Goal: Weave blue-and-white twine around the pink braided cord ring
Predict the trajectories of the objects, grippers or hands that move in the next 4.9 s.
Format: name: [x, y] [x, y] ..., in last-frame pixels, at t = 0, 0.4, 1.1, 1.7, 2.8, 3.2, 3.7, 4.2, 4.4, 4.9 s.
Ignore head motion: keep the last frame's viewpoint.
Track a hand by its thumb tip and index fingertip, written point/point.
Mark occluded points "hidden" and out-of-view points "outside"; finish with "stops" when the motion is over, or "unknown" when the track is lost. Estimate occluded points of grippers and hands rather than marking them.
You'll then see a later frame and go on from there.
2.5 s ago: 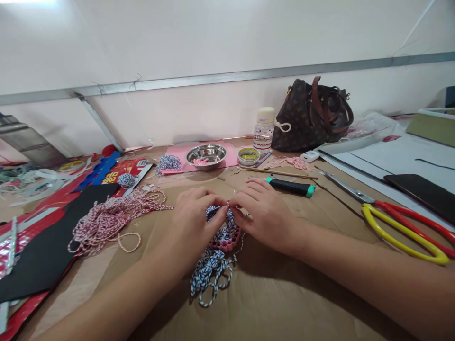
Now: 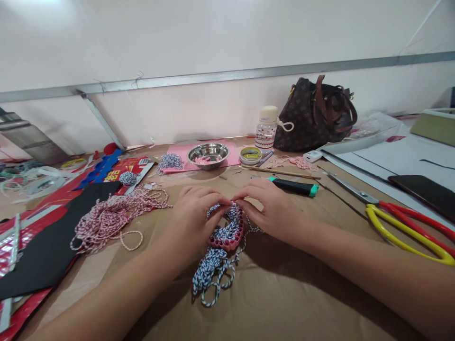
left hand: [229, 208]/[231, 207] [227, 206]/[229, 205] [228, 205]/[231, 204] [228, 206]/[229, 206] [227, 206]/[227, 212] [221, 202]/[221, 209] [226, 205]/[227, 212] stops
right hand: [237, 201]/[233, 204] [237, 206]/[231, 205] [234, 209]/[235, 211] [233, 207]/[235, 212] [235, 207]/[231, 210] [240, 199]/[237, 202] [234, 207]/[232, 209] [235, 209]/[233, 213] [236, 208]/[236, 211] [235, 208]/[232, 209]

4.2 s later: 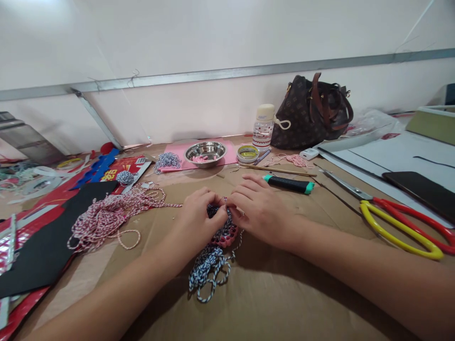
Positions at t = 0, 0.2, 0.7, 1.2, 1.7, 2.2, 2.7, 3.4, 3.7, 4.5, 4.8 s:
pink braided cord ring with blue-and-white weave: [222, 225] [222, 225] [221, 225] [220, 225] [221, 225] [221, 226] [220, 225] [221, 226] [216, 232] stops
blue-and-white twine bundle: [208, 270] [208, 270] [208, 270] [208, 270] [208, 270] [208, 270] [208, 270] [208, 270] [192, 283] stops
right hand: [231, 207]/[229, 211] [232, 206]/[232, 209] [231, 206]/[228, 207] [234, 203]/[234, 205] [230, 207]/[226, 206] [230, 206]/[228, 205] [234, 202]/[230, 201] [233, 203]/[231, 205] [235, 201]/[234, 203] [233, 199]/[232, 197] [233, 207]/[224, 199]

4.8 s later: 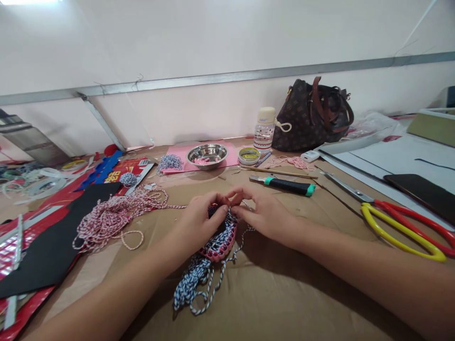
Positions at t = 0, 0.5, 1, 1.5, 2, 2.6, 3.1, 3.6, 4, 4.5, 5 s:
pink braided cord ring with blue-and-white weave: [218, 235] [217, 234] [212, 225] [209, 222] [217, 216] [218, 217] [217, 215] [217, 216] [216, 214] [228, 201] [198, 181]
left hand: [227, 206]/[231, 209] [227, 211]/[234, 209] [212, 201]/[227, 197] [176, 178]/[189, 171] [177, 180]/[182, 178] [185, 182]/[189, 181] [189, 185]/[189, 178] [196, 182]/[196, 174] [230, 173]/[231, 174] [227, 212]/[230, 190] [197, 196]/[200, 182]
right hand: [234, 209]/[226, 201] [235, 202]/[228, 198] [231, 203]/[232, 199] [222, 241]/[207, 229] [225, 238]/[216, 225] [226, 237]/[216, 226] [224, 236]/[215, 225] [224, 237]/[217, 225] [225, 231]/[215, 221] [235, 208]/[226, 191] [243, 204]/[245, 203]

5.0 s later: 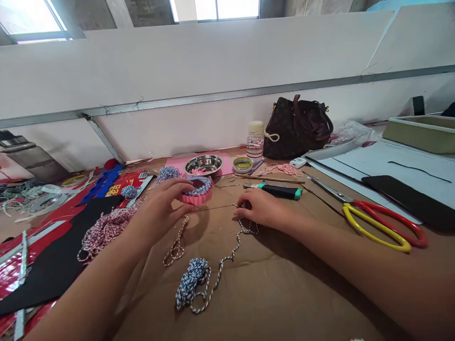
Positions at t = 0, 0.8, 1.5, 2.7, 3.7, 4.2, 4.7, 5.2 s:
pink braided cord ring with blue-and-white weave: [196, 190] [214, 208] [227, 215] stops
left hand: [195, 204]/[197, 191] [223, 215]/[228, 197] [230, 218]/[230, 221] [248, 192]/[245, 197] [238, 205]/[240, 207] [239, 205]/[239, 205] [237, 206]/[238, 201] [234, 201]/[233, 204]
right hand: [238, 210]/[239, 209] [231, 207]/[232, 209] [232, 211]/[227, 210] [257, 166]/[253, 175] [236, 196]/[236, 201] [231, 203]/[235, 204] [233, 197]/[237, 204] [237, 193]/[237, 195]

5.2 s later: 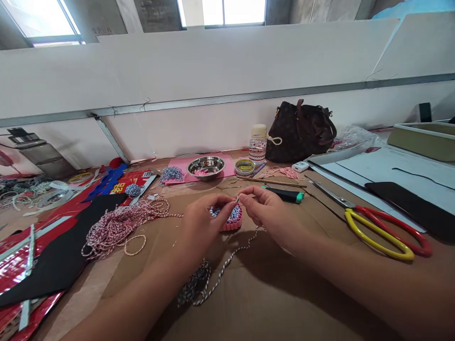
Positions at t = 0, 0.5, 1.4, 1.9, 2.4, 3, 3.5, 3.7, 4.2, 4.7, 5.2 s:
left hand: [235, 202]/[235, 206] [237, 203]/[234, 207] [237, 207]/[238, 215] [241, 207]/[237, 211] [239, 202]/[234, 207] [233, 199]/[230, 205] [239, 207]/[233, 207] [237, 205]/[238, 203] [244, 209]/[243, 206] [238, 205]/[236, 203] [234, 204]/[234, 197]
right hand: [239, 194]/[239, 197] [238, 201]/[235, 206] [243, 190]/[240, 197] [236, 206]/[233, 207] [237, 198]/[240, 201] [241, 193]/[245, 199] [242, 192]/[246, 200] [241, 195]/[244, 202] [239, 202]/[239, 205] [234, 205]/[233, 204] [238, 197]/[241, 203]

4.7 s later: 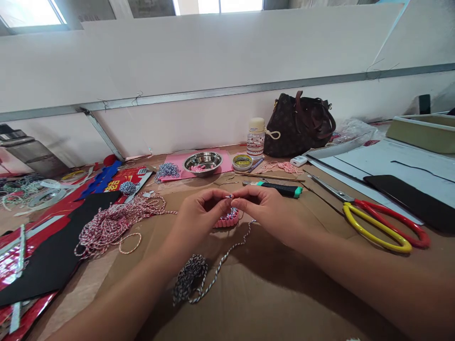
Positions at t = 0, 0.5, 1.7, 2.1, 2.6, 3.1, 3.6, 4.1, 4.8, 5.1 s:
left hand: [235, 200]/[233, 199] [231, 200]/[231, 192] [233, 206]/[234, 210] [232, 204]/[230, 210] [226, 207]/[236, 201] [230, 206]/[235, 204] [229, 203]/[234, 201] [231, 200]/[230, 190] [228, 209]/[230, 214] [226, 209]/[226, 216]
right hand: [230, 201]/[229, 200] [234, 193]/[238, 199] [232, 197]/[231, 200] [236, 195]/[238, 200] [232, 205]/[230, 210] [233, 211]/[227, 211] [233, 206]/[230, 206] [232, 204]/[223, 202] [236, 199]/[229, 189] [236, 195]/[235, 199]

